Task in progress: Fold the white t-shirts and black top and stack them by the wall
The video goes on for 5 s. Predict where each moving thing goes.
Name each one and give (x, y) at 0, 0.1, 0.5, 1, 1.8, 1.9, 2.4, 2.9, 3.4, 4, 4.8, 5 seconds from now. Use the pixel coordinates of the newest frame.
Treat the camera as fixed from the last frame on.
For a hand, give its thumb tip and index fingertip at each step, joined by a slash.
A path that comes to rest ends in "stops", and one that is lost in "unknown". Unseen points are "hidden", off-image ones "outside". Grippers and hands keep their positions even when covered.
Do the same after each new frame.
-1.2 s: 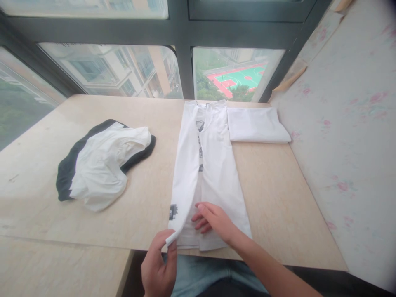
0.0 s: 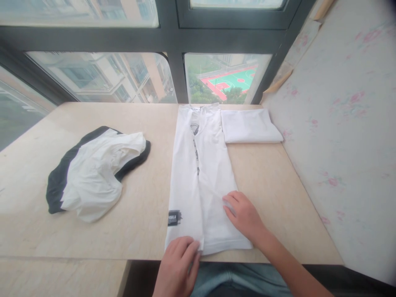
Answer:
white t-shirt with black graphic and patch: (206, 177) (206, 178) (204, 180) (191, 178) stops
left hand: (195, 253)/(201, 245) (199, 251)/(203, 242) (207, 216)/(207, 201) (191, 214)/(192, 201) (192, 212)/(187, 195) (192, 212)/(187, 196) (190, 203)/(186, 188) (193, 212)/(189, 202) (198, 242)/(198, 259) (196, 236)/(201, 247) (197, 247)/(196, 270) (188, 224)/(185, 234)
right hand: (228, 205)/(222, 200) (226, 198)/(222, 195) (210, 144)/(206, 143) (188, 146)/(187, 138) (208, 135)/(208, 137) (210, 136)/(211, 137) (193, 138)/(184, 139) (191, 136)/(187, 136) (192, 155)/(188, 147) (206, 252)/(202, 220) (232, 245)/(221, 231) (229, 199)/(223, 193)

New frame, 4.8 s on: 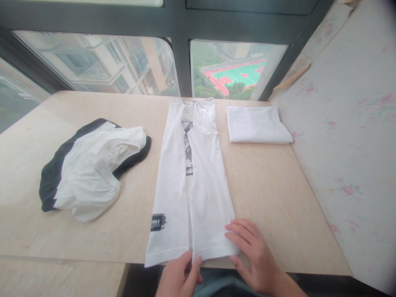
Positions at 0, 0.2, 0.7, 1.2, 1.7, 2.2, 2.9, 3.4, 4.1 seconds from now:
left hand: (200, 254)/(198, 277) (191, 229)/(187, 239) (203, 158)/(198, 145) (204, 161)/(198, 147) (204, 161)/(198, 148) (203, 160)/(197, 148) (182, 143)/(176, 133) (188, 141)/(181, 129) (176, 231)/(177, 209)
right hand: (237, 253)/(226, 237) (234, 203)/(228, 197) (214, 134)/(212, 135) (192, 115)/(197, 113) (191, 104)/(194, 105) (184, 105)/(180, 101) (184, 125)/(183, 124) (180, 127)/(176, 124) (208, 195)/(205, 180)

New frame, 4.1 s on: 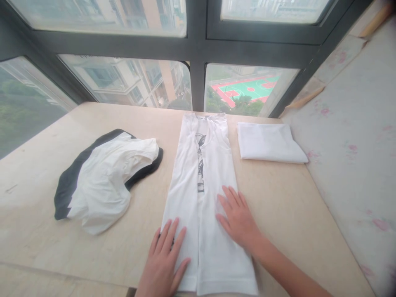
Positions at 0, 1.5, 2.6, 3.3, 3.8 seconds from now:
white t-shirt with black graphic and patch: (206, 198) (215, 212) (208, 183) (211, 194) (220, 224)
right hand: (219, 213)/(217, 197) (294, 274)/(280, 269) (239, 223)/(230, 209) (265, 228)/(252, 219) (289, 210)/(277, 189)

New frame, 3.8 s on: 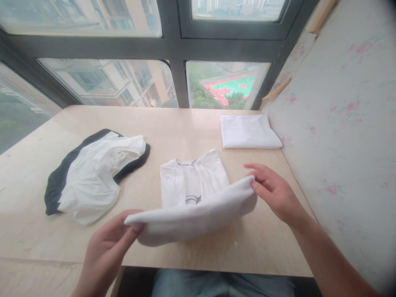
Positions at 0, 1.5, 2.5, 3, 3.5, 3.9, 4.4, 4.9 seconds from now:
white t-shirt with black graphic and patch: (197, 202) (196, 180) (228, 158) (249, 127) (247, 128) (251, 129) stops
left hand: (143, 221)/(143, 215) (180, 183)/(168, 174) (202, 154)/(200, 150) (233, 127)/(229, 127) (230, 137)/(226, 129) (226, 156)/(227, 143) (218, 172)/(216, 161) (216, 178)/(212, 164)
right hand: (251, 182)/(243, 167) (216, 160)/(220, 149) (264, 144)/(263, 141) unknown

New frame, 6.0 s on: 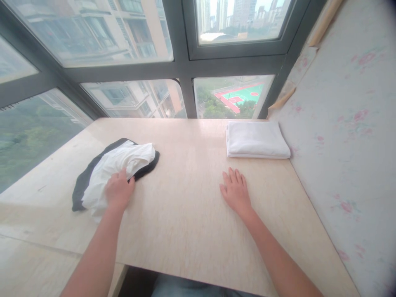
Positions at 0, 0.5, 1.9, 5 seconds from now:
white t-shirt with small chest lettering: (113, 173) hidden (165, 187) (212, 196)
right hand: (223, 184)/(224, 173) (223, 184)/(224, 173) (203, 185)/(201, 177) (238, 112)/(234, 107)

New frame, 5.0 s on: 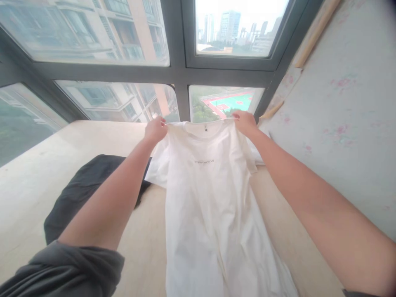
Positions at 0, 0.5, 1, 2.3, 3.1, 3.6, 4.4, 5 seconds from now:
white t-shirt with small chest lettering: (210, 206) (210, 212) (214, 207) (207, 190) stops
black top: (84, 188) (84, 188) (84, 188) (84, 188) (97, 199) (97, 192) stops
right hand: (236, 121)/(231, 116) (271, 213)/(266, 207) (263, 219)/(256, 211) (275, 229)/(269, 226) (269, 236)/(263, 225) (272, 227)/(265, 224) (276, 225)/(274, 221) (281, 223)/(278, 220)

